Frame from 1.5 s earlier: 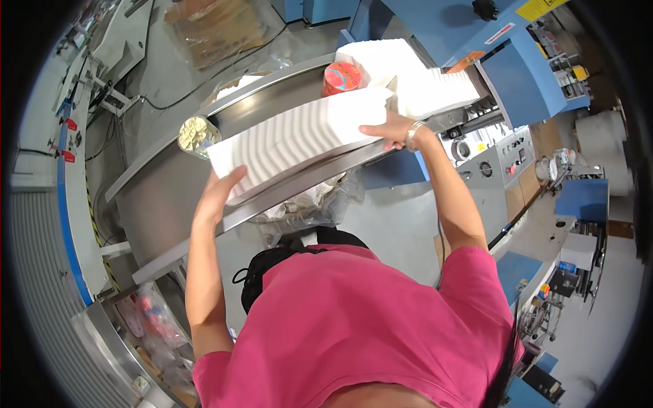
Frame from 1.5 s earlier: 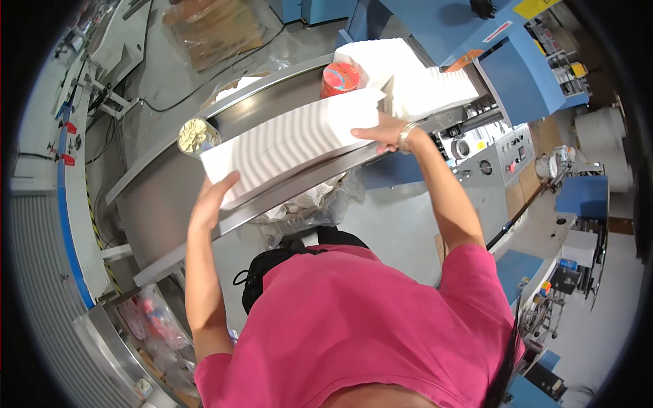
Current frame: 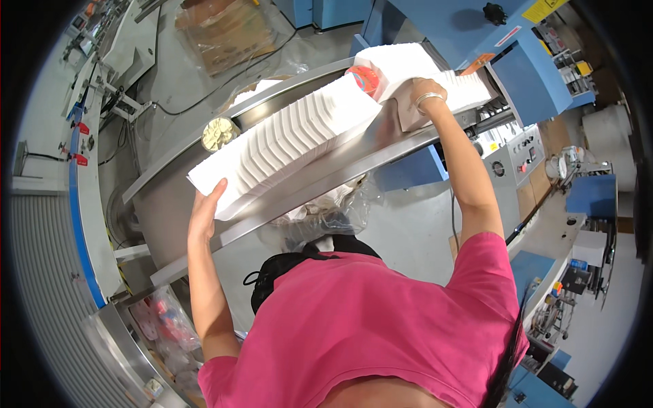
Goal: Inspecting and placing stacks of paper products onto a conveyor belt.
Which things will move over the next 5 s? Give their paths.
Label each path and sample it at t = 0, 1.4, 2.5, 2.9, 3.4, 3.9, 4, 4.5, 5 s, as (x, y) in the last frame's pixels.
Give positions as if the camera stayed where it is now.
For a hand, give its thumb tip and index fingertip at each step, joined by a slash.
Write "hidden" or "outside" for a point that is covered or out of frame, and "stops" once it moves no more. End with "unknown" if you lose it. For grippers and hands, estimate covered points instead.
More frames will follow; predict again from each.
long row of white folded napkins: (284, 141) (279, 141) (284, 139) (284, 139) (275, 149) (222, 181) (226, 181) (219, 187) (138, 243)
patterned can with pale yellow top: (219, 135) (382, 135) (387, 108) (389, 109) (397, 110) stops
left hand: (224, 180)/(211, 172) (222, 181)/(208, 174) (222, 182)/(209, 173) (220, 182)/(208, 174) (219, 180)/(207, 174) (158, 212)/(170, 207) (155, 211)/(171, 206) (183, 210)/(184, 200) (143, 293)/(132, 281)
right hand: (414, 90)/(416, 86) (383, 121)/(377, 102) (375, 112)/(404, 96) (378, 119)/(403, 110) (333, 89)/(354, 83) (286, 116)/(303, 130) (287, 114)/(307, 124) (253, 161)/(259, 141) (185, 212)/(162, 165)

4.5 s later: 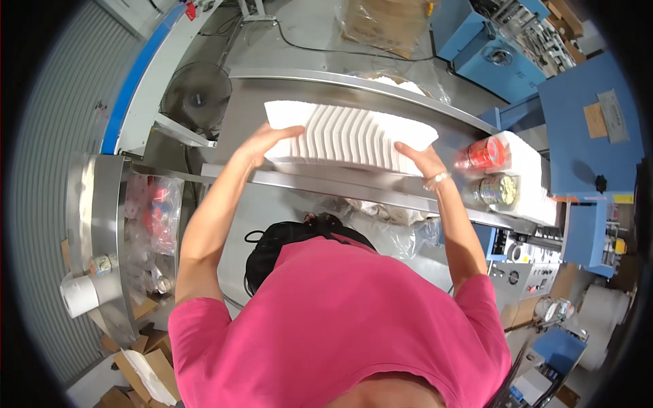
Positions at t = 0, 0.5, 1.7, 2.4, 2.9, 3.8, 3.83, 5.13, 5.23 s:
long row of white folded napkins: (347, 138) (242, 121) (114, 218) (114, 192) (107, 212) (109, 215) stops
left hand: (303, 130)/(295, 120) (195, 173)/(183, 152) (101, 244)/(121, 252) (101, 146)/(119, 146) (110, 153)/(115, 157) (105, 163)/(97, 162) (105, 163)/(97, 162) (102, 171)/(94, 170) (101, 171)/(94, 169)
right hand: (397, 144)/(401, 131) (322, 135)/(335, 78) (86, 194)/(94, 180) (100, 247)/(103, 257) (91, 168)/(87, 182) (112, 156)/(105, 159) (112, 155)/(105, 158) (118, 104)/(126, 102) (113, 105)/(120, 104)

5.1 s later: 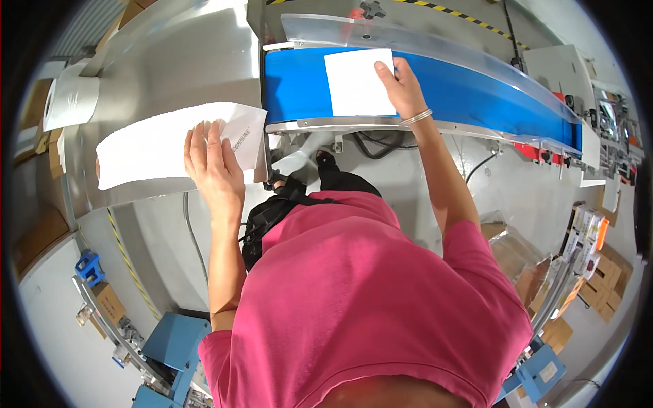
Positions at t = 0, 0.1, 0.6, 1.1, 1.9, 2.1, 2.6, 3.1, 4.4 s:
small white napkin stack: (359, 83) (356, 83) (318, 90) (393, 75) (512, 109) (512, 109) (512, 109) (512, 109) hidden
small white napkin stack: hidden hidden hidden hidden (322, 81) (384, 72) (472, 92) stops
small white napkin stack: hidden hidden hidden hidden hidden hidden (206, 154) (361, 70) (556, 125)
left hand: (224, 144)/(216, 122) (224, 144)/(217, 121) (224, 143)/(219, 122) (228, 142)/(225, 122) (218, 139)/(208, 123) (216, 142)/(209, 124) (224, 146)/(223, 129) (208, 142)/(203, 124) (208, 143)/(203, 128)
right hand: (374, 64)/(382, 69) (372, 66)/(375, 67) (341, 74)/(339, 57) (410, 66)/(425, 61) (342, 55)/(351, 58) (404, 55)/(424, 57) (257, 129)/(245, 103) (376, 50)/(397, 55) (288, 97)/(281, 66)

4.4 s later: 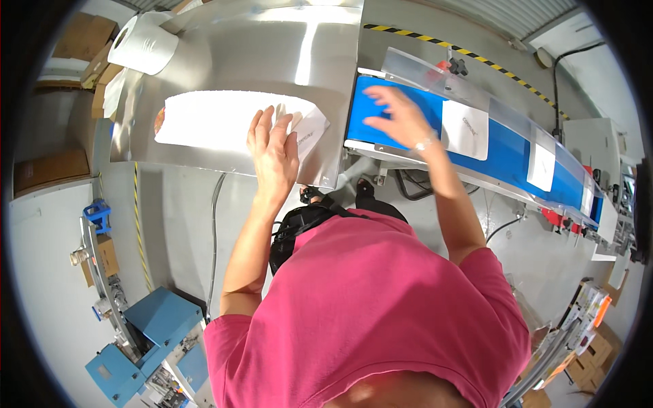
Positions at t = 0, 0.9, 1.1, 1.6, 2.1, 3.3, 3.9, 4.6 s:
small white napkin stack: hidden (360, 110) (420, 111) (505, 135) (505, 135) (505, 135) (505, 135) hidden
small white napkin stack: hidden hidden hidden (310, 113) (436, 114) (568, 179) stops
small white napkin stack: hidden hidden hidden hidden hidden (334, 101) (574, 181) (574, 181)
left hand: (292, 135)/(294, 119) (284, 126)/(280, 110) (281, 128)/(281, 111) (286, 132)/(291, 117) (277, 126)/(276, 111) (273, 120)/(268, 105) (268, 125)/(270, 110) (263, 122)/(262, 107)
right hand: (374, 120)/(376, 91) (377, 97)/(378, 97) (433, 103)/(440, 106) (335, 125)/(330, 98) (451, 113)/(466, 115) (357, 99)/(364, 96) (379, 103)/(386, 80) (433, 103)/(444, 108)

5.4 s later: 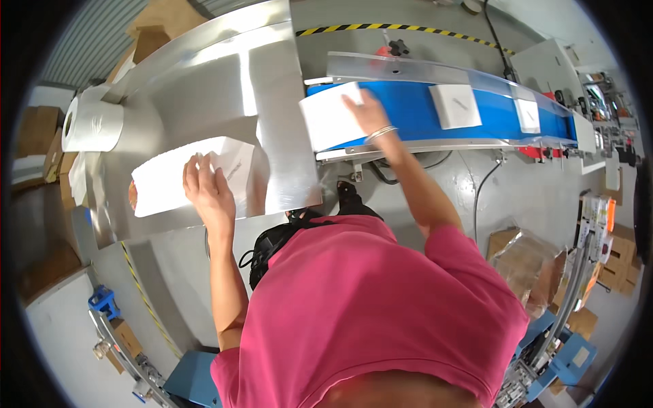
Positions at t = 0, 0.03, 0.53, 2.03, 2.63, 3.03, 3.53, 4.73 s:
small white napkin stack: (333, 116) (345, 111) (480, 127) (480, 127) (480, 127) (480, 127) hidden hidden
small white napkin stack: hidden hidden (234, 165) (473, 117) (473, 117) (473, 117) (473, 117) hidden
small white napkin stack: hidden hidden hidden (341, 108) (386, 115) stops
small white napkin stack: hidden hidden hidden hidden (151, 201) (356, 112) (485, 121) (485, 121)
small white napkin stack: hidden hidden hidden hidden hidden hidden (124, 210) (455, 126)
left hand: (219, 171)/(210, 156) (218, 172)/(210, 156) (224, 174)/(222, 160) (204, 174)/(198, 161) (203, 171)/(193, 160) (197, 174)/(192, 160) (200, 173)/(197, 164) (186, 174)/(177, 163)
right hand: (340, 99)/(353, 99) (355, 92)/(369, 95) (267, 146)/(253, 122) (374, 91)/(387, 88) (241, 150)/(237, 136) (383, 95)/(397, 90) (225, 158)/(212, 141) (256, 127)/(260, 117)

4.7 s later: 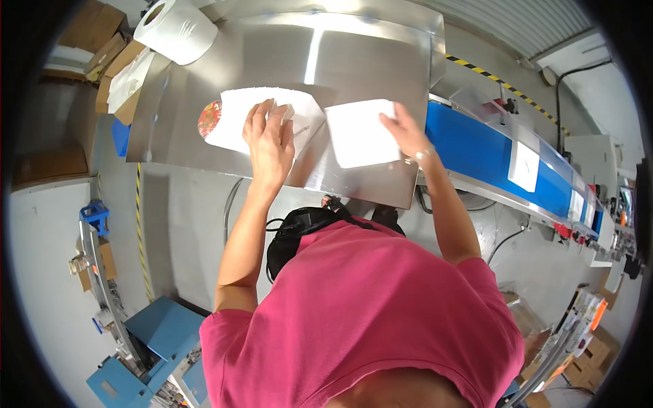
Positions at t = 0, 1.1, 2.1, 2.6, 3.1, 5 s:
small white napkin stack: (362, 133) (567, 198) (567, 198) (567, 198) (567, 198) hidden
small white napkin stack: hidden (396, 127) (521, 167) (521, 167) (521, 167) hidden
small white napkin stack: hidden hidden (308, 132) (414, 129) (506, 161) (506, 161)
small white napkin stack: hidden hidden hidden hidden (290, 120) (526, 165)
left hand: (289, 124)/(285, 108) (272, 123)/(269, 106) (286, 130)/(282, 121) (263, 122)/(258, 105) (266, 126)/(270, 113) (253, 124)/(233, 110)
right hand: (379, 113)/(379, 105) (400, 112)/(410, 119) (322, 133)/(318, 105) (432, 131)/(436, 121) (344, 115)/(342, 90) (394, 110)/(398, 115)

